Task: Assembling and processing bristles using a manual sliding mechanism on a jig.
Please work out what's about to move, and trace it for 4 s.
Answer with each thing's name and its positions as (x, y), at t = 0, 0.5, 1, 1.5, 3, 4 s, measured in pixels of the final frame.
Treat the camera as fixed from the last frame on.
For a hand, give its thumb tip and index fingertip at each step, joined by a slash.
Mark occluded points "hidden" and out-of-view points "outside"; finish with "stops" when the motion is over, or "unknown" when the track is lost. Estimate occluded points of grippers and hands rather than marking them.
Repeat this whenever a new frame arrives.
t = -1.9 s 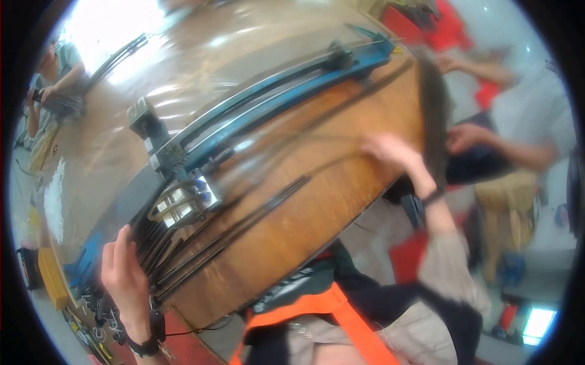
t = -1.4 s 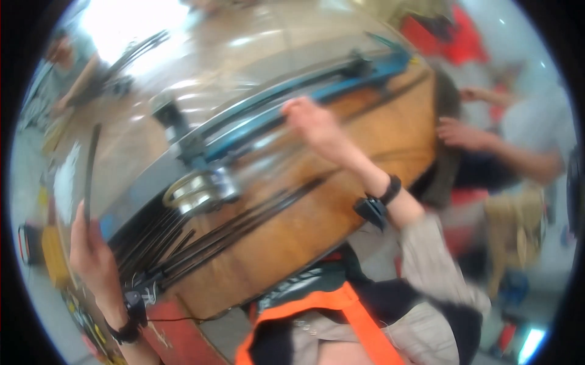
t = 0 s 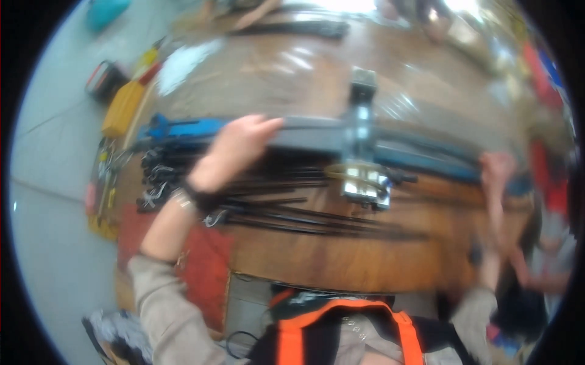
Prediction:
black umbrella shaft: (251, 127) (276, 117) (268, 123) (266, 121) (275, 76) (275, 76)
black umbrella shaft: (292, 217) (292, 217) (292, 217) (292, 217) (220, 84) (232, 137)
long thin coil spring: (402, 137) (419, 135) hidden hidden hidden hidden
long thin coil spring: hidden hidden hidden hidden (440, 63) (398, 133)
left hand: (268, 130)/(280, 120) (328, 122)/(319, 122) (323, 119)/(317, 121) (319, 118)/(315, 119) (266, 94)/(286, 64) (255, 136)/(265, 123)
right hand: (487, 160)/(486, 159) (483, 159)/(485, 159) (434, 187)/(436, 173) (407, 186)/(407, 175) (434, 156)/(434, 151) (470, 154)/(468, 153)

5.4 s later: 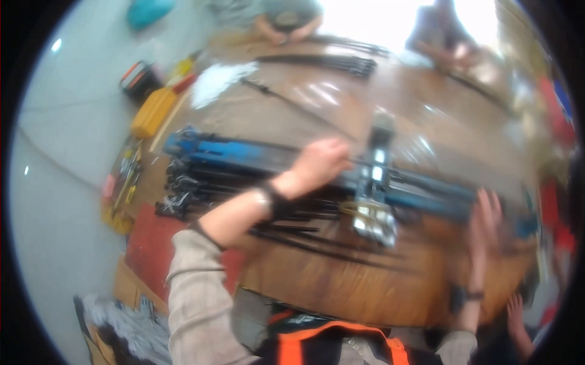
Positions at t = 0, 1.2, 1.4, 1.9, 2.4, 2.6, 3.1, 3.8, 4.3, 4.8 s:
black umbrella shaft: (297, 151) (291, 134) (282, 126) stops
black umbrella shaft: (292, 243) (292, 243) (292, 243) (308, 222) (225, 153) (231, 157) (230, 156) (295, 152) (303, 152) (308, 154)
long thin coil spring: hidden (446, 265) (440, 261) (420, 233) (362, 88) (352, 96) (382, 130) (432, 178) hidden hidden
left hand: (346, 161)/(338, 158) (299, 133)/(308, 131) (307, 191)/(308, 190) (339, 223)/(355, 211) (231, 156)/(238, 139) (234, 161)/(240, 144) (243, 157)/(250, 145) (348, 160)/(344, 160) (341, 156)/(335, 158) (342, 158)/(340, 159)
right hand: (476, 203)/(479, 192) (403, 280)/(404, 271) (405, 276)/(405, 268) (461, 243)/(464, 234) (372, 149)/(373, 143) (357, 146)/(359, 142) (446, 177)/(441, 178) (484, 198)/(485, 196) (433, 224)/(435, 211) (407, 221)/(411, 212)

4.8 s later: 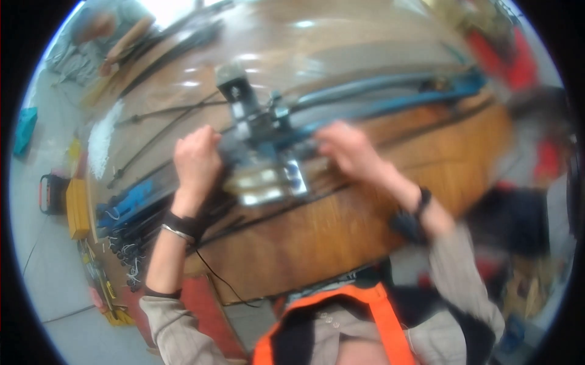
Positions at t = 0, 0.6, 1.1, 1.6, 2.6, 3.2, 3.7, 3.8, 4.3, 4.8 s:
black umbrella shaft: (187, 153) (163, 118) (163, 118) (163, 118) (163, 118) (163, 118) hidden hidden hidden hidden
black umbrella shaft: (242, 226) (226, 233) (244, 233) (220, 234) (133, 213) (177, 154) (181, 153) (180, 158) (187, 155) (164, 136)
long thin coil spring: hidden (388, 178) (375, 191) (353, 188) (153, 101) (325, 94) hidden hidden hidden hidden
black sliding jig carriage: (277, 111) (277, 111) (277, 111) (277, 111) (277, 111) (425, 81) (426, 82) (407, 85) (432, 78) (432, 78)
left hand: (216, 135)/(215, 137) (231, 213)/(235, 204) (296, 227)/(299, 217) (251, 232)/(258, 219) (127, 225)/(116, 208) (215, 137)/(213, 136) (226, 132)/(218, 139) (220, 137)/(214, 144) (214, 137)/(210, 141) (185, 131)/(185, 127)
right hand: (321, 150)/(319, 139) (333, 205)/(331, 199) (334, 213)/(332, 208) (406, 191)/(410, 184) (215, 129)/(217, 129) (401, 76)/(403, 75) (407, 82)/(406, 76) (387, 88)/(385, 79) (328, 148)/(326, 138) (324, 184)/(323, 174)

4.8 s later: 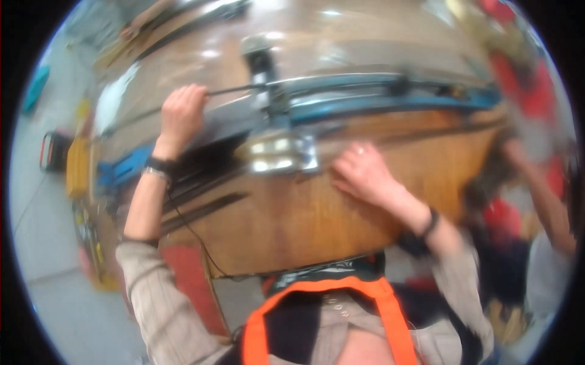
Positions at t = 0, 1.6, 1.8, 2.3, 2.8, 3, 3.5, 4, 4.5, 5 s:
black umbrella shaft: (183, 100) (180, 77) stops
black umbrella shaft: (187, 215) (249, 189) (247, 157) (232, 132) (204, 169) (203, 187) (114, 164) (126, 172) (134, 168) (131, 178)
long thin coil spring: hidden (370, 163) (390, 122) (385, 107) (357, 130) (333, 148) outside (197, 46) (202, 43) (178, 56)
left hand: (206, 97)/(208, 92) (262, 197)/(267, 186) (265, 155)/(282, 134) (248, 138)/(269, 114) (236, 162)/(252, 142) (222, 170)/(238, 150) (115, 169)/(110, 147) (129, 170)/(126, 153) (144, 164)/(140, 147) (139, 177)/(135, 163)
right hand: (338, 172)/(339, 161) (339, 173)/(339, 162) (367, 132)/(374, 105) (369, 122)/(386, 93) (354, 145)/(360, 116) (332, 140)/(337, 121) (264, 80)/(263, 74) (236, 95)/(239, 88) (242, 81)/(235, 80) (240, 85)/(229, 71)

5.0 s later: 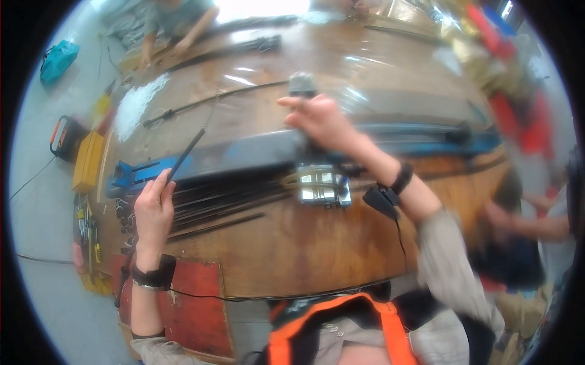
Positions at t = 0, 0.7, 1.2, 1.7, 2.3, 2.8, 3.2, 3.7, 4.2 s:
black umbrella shaft: (165, 182) (175, 178) (222, 144) (234, 141) (227, 144) (231, 128) (216, 108) stops
black umbrella shaft: (199, 232) (199, 232) (199, 232) (199, 232) (199, 232) (199, 232) (217, 228) (245, 246) (269, 249)
long thin coil spring: (233, 78) (332, 125) (372, 126) (379, 129) hidden hidden hidden hidden hidden
long thin coil spring: hidden hidden hidden hidden hidden hidden (406, 187) (404, 203) (399, 215)
left hand: (169, 185)/(167, 170) (188, 174)/(194, 158) (277, 135)/(270, 136) (285, 135)/(277, 138) (276, 134)/(268, 137) (266, 125)/(265, 124) (240, 211)/(237, 205) (287, 237)/(280, 239) (316, 243)/(309, 248)
right hand: (285, 118)/(276, 103) (412, 128)/(409, 128) (437, 130)/(438, 129) (439, 137)/(438, 127) (370, 181)/(374, 166) (351, 188)/(356, 173) (353, 200)/(356, 197) (352, 233)/(347, 228) (342, 243)/(335, 227)

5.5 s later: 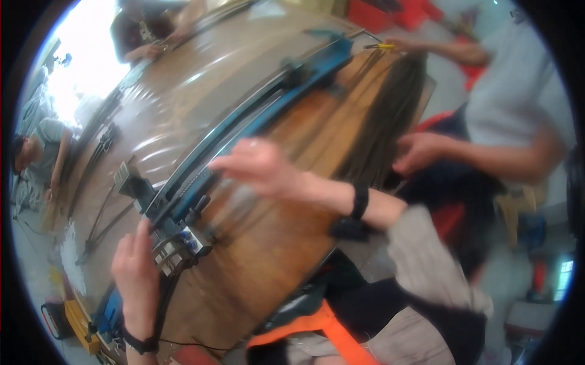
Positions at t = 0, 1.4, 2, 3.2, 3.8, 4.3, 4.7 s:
black umbrella shaft: (133, 251) (85, 309) (109, 314) (123, 259) (128, 248) (129, 253) (128, 245)
long thin coil spring: (215, 169) (65, 161) (85, 200) (192, 161) hidden hidden hidden
black sliding jig carriage: (292, 73) (292, 73) (292, 73) (244, 110) (144, 205) stops
left hand: (140, 244)/(140, 220) (85, 315)/(73, 301) (109, 317)/(97, 306) (147, 222)/(147, 226) (142, 224)/(143, 228) (144, 222)/(145, 228) (145, 219)/(143, 221)
right hand: (219, 187)/(201, 163) (153, 198)/(148, 192) (148, 203)/(149, 204) (258, 119)/(244, 108) (222, 205)/(205, 191) (227, 201)/(205, 191) (226, 204)/(215, 197)

